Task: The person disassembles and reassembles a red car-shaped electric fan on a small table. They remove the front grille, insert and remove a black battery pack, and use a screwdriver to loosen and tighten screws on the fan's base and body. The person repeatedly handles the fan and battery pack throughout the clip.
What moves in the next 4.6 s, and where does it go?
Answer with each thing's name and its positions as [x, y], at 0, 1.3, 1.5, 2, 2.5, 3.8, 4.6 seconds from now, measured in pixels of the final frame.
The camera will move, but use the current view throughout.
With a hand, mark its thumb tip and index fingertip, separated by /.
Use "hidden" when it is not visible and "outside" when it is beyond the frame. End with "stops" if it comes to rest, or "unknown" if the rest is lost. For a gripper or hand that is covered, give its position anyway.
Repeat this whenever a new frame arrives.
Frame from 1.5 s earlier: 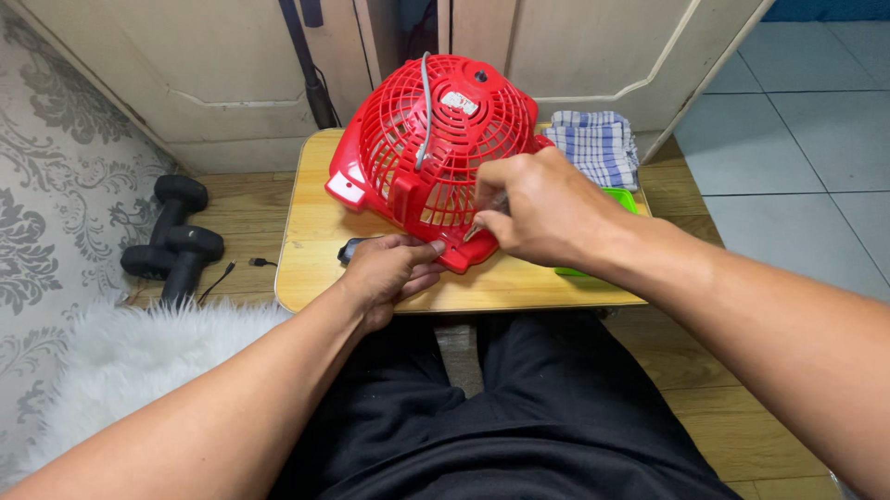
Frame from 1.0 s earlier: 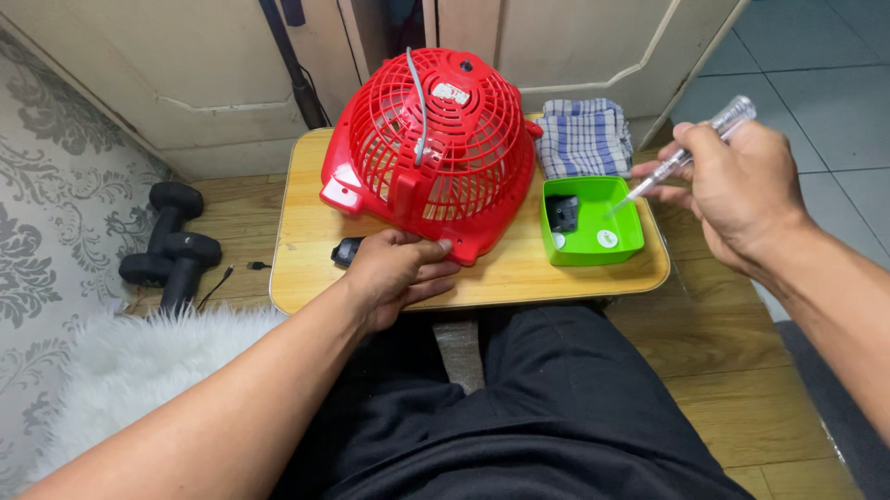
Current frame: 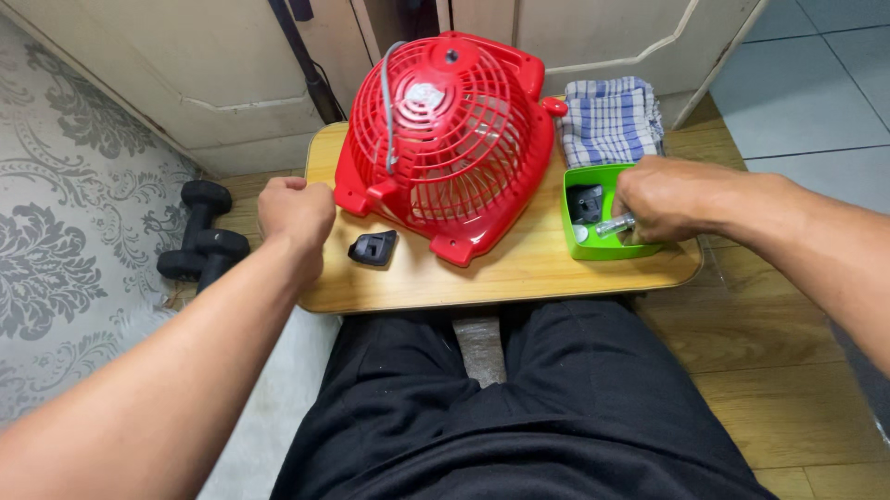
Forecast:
red car-shaped electric fan: [445, 142] [446, 133] [438, 134] [439, 133] [440, 135] [439, 129] [436, 124]
clear-handled screwdriver: [616, 225] [447, 210] [435, 222] [421, 214] [438, 232] [424, 188] [423, 190]
left hand: [322, 192]/[306, 182] [380, 216]/[397, 211] [388, 225]/[397, 214] [394, 229]/[404, 219] [392, 229]/[406, 221] [399, 226]/[411, 215] [405, 221]/[412, 214]
right hand: [644, 236]/[628, 231] [424, 235]/[430, 215] [412, 233]/[422, 225] [406, 226]/[410, 213] [420, 245]/[429, 234] [413, 199]/[419, 196] [407, 206]/[417, 201]

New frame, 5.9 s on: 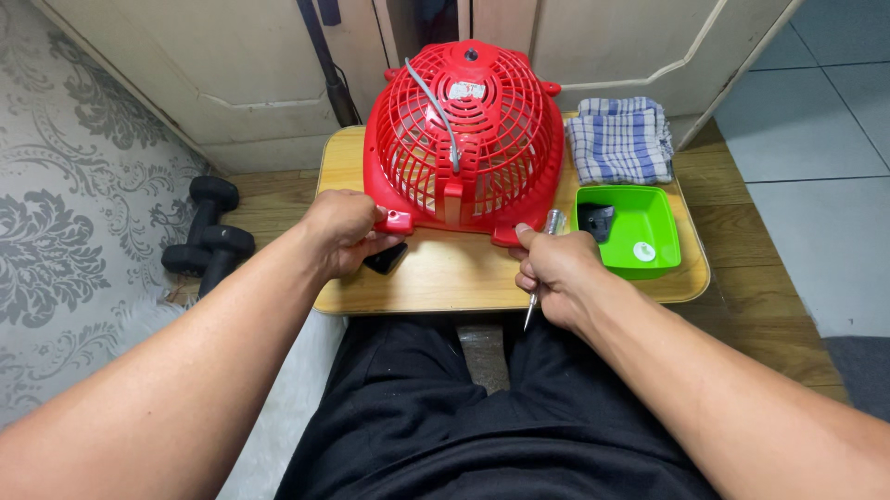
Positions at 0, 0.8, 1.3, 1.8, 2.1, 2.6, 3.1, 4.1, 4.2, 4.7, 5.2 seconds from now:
red car-shaped electric fan: [464, 139] [468, 123] [462, 101] outside [524, 3] [449, 105] [442, 120] [440, 112] stops
clear-handled screwdriver: [542, 267] [545, 229] [566, 222] [550, 197] [545, 202] [558, 194] [581, 99] [408, 146] [404, 144] [373, 155] [383, 145]
left hand: [383, 210]/[394, 206] [426, 231]/[417, 185] [491, 190]/[501, 149] outside outside [359, 143]/[366, 138] [363, 180]/[387, 191] [385, 193]/[410, 197] stops
right hand: [521, 228]/[520, 241] [509, 196]/[522, 191] [519, 170]/[517, 185] [511, 142]/[523, 161] [509, 142]/[506, 155] [508, 155]/[519, 153] [554, 114]/[560, 150] [409, 177]/[430, 164] [405, 176]/[424, 161] [386, 183]/[389, 168] [388, 181]/[398, 167]

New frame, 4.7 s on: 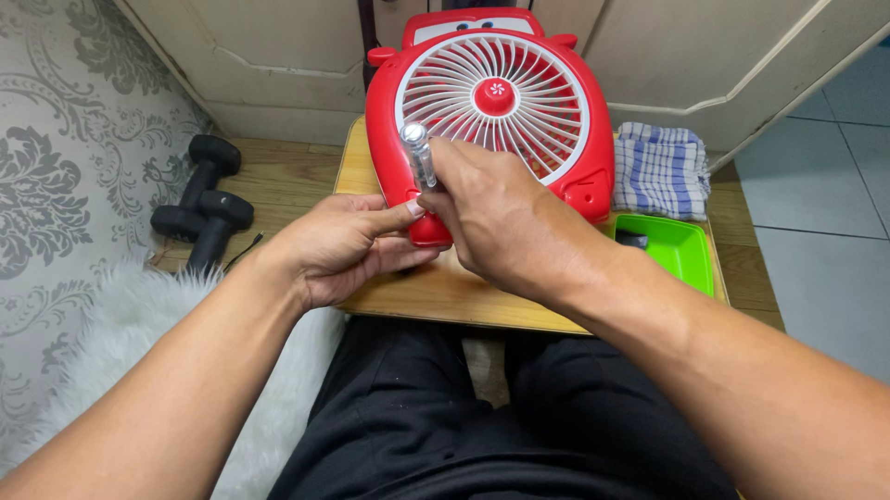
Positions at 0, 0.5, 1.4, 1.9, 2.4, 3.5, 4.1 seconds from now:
clear-handled screwdriver: [421, 164] [436, 163] [466, 153] [478, 152] [477, 149] [616, 174] [571, 255]
left hand: [413, 200]/[435, 208] [413, 199]/[435, 209] [414, 230]/[440, 218] [418, 229]/[433, 218] [417, 231]/[433, 223] [390, 191]/[405, 183] [397, 187]/[394, 172]
right hand: [429, 197]/[438, 182] [430, 195]/[445, 181] [434, 182]/[449, 164] [437, 177]/[448, 142] [436, 182]/[450, 152] [560, 192]/[576, 204] [535, 257]/[560, 264]

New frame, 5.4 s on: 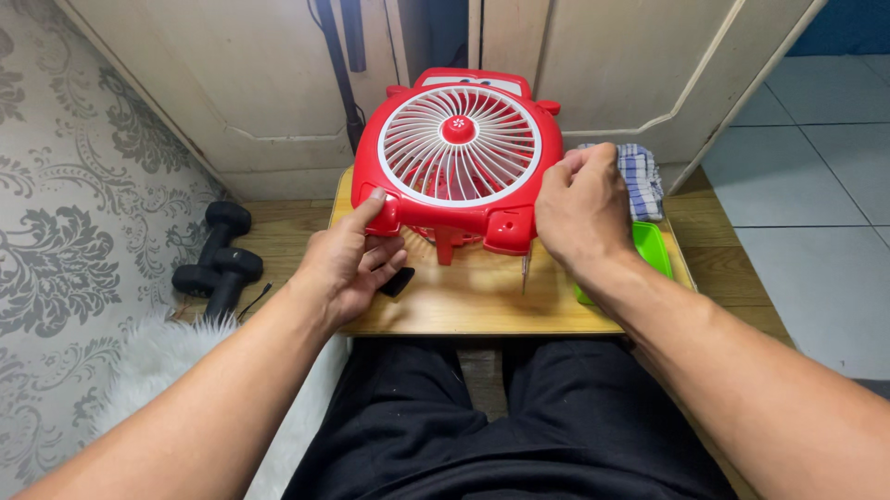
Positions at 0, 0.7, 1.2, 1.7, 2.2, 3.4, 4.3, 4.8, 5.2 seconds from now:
red car-shaped electric fan: [458, 158] [462, 153] [470, 134] [514, 124] [492, 143] [454, 189] [465, 191] [470, 190] [466, 182]
left hand: [377, 199]/[387, 216] [389, 162]/[382, 172] [428, 132]/[399, 121] [479, 161]/[458, 125] [476, 219]/[471, 178] [373, 228]/[383, 229] [384, 239]/[391, 233] [377, 235]/[389, 233] [383, 250]/[399, 249]
right hand: [562, 160]/[575, 164] [551, 197]/[563, 207] [523, 203]/[518, 211] [593, 155]/[588, 161] [595, 124]/[590, 128] [550, 204]/[551, 201] [540, 216]/[539, 212] [469, 238]/[466, 229] [417, 244]/[413, 237]

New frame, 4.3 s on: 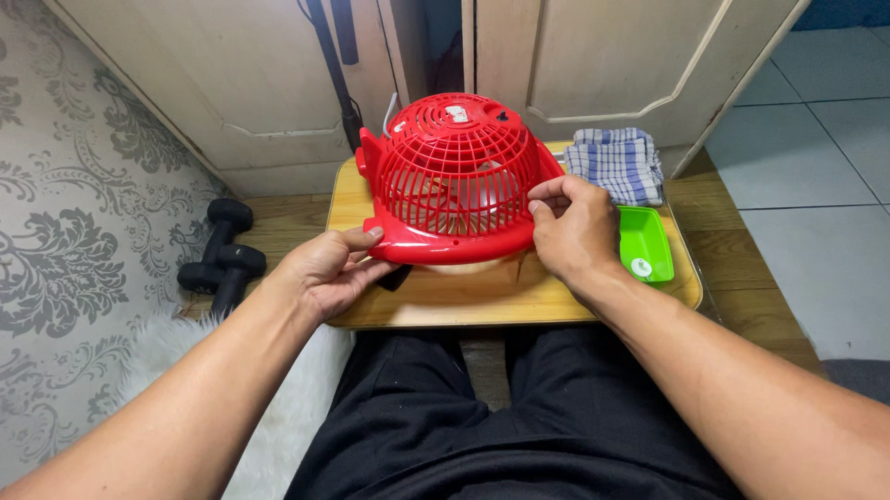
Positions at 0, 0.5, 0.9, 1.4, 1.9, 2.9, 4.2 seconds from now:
left hand: [380, 231]/[387, 225] [373, 227]/[385, 226] [379, 242]/[396, 241] [404, 263]/[411, 251] [407, 266]/[416, 246] [410, 269]/[410, 249] [394, 257]/[400, 248]
right hand: [536, 203]/[535, 199] [462, 227]/[459, 217] [411, 234]/[407, 227] [411, 248]/[415, 232] [409, 247]/[416, 219] [410, 256]/[414, 233] [500, 270]/[546, 248]

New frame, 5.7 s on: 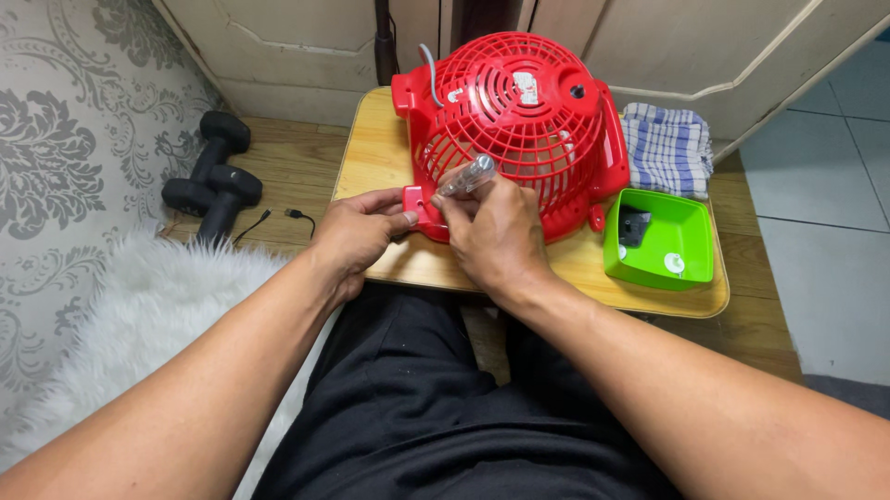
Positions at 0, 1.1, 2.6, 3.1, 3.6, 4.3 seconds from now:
red car-shaped electric fan: [512, 136] [515, 134] [509, 145] [522, 144] [513, 123] [549, 64]
clear-handled screwdriver: [463, 181] [461, 164] [671, 226] [644, 233] stops
left hand: [414, 215]/[413, 196] [419, 216]/[418, 198] [419, 236]/[411, 185] [420, 219]/[429, 173] [426, 204]/[429, 164] [464, 122]/[453, 63]
right hand: [440, 197]/[444, 190] [431, 185]/[439, 179] [668, 202]/[684, 211] [621, 161]/[627, 165] [603, 145]/[605, 155] outside/[666, 1]

